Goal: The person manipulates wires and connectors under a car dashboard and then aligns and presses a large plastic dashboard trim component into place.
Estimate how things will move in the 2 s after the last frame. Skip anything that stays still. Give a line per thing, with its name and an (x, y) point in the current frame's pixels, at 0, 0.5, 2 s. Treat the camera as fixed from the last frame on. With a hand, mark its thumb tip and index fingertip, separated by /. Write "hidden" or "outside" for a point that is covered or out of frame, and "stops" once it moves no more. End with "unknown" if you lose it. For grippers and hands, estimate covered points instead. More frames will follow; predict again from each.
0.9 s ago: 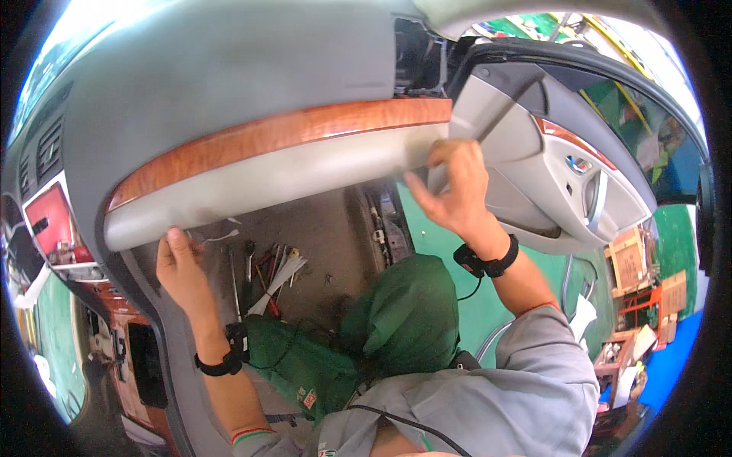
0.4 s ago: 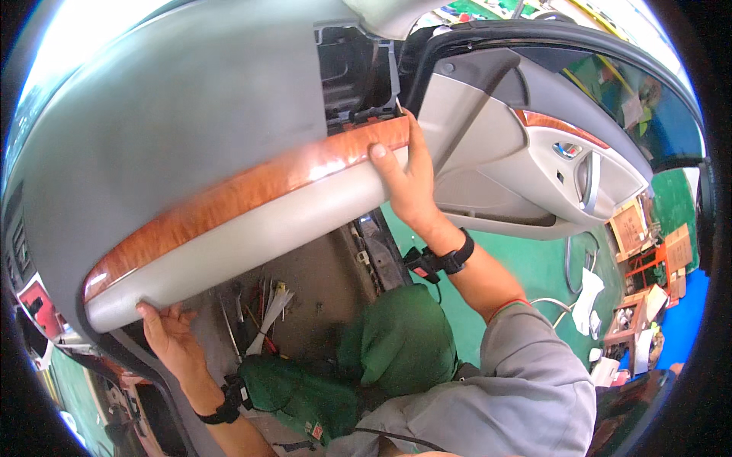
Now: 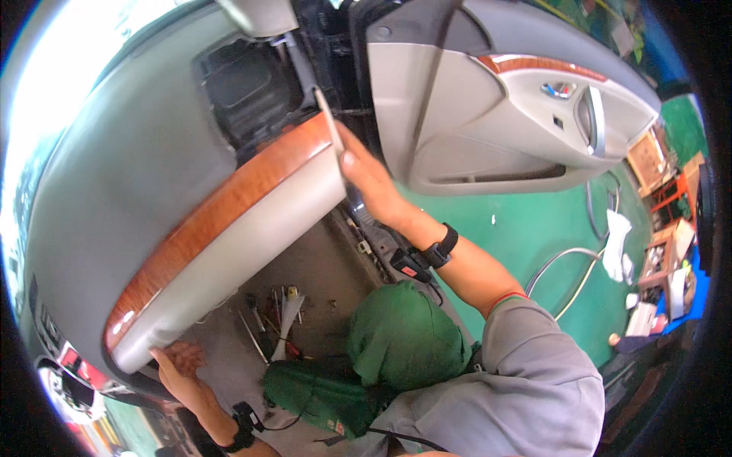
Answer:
beige dashboard trim panel with woodgrain strip: (229, 234) (245, 210) (176, 274)
left hand: (156, 349)/(177, 344) (206, 293)/(125, 264) (169, 322)/(131, 304)
right hand: (342, 160)/(336, 124) (334, 207)/(332, 165) (350, 171)/(356, 162)

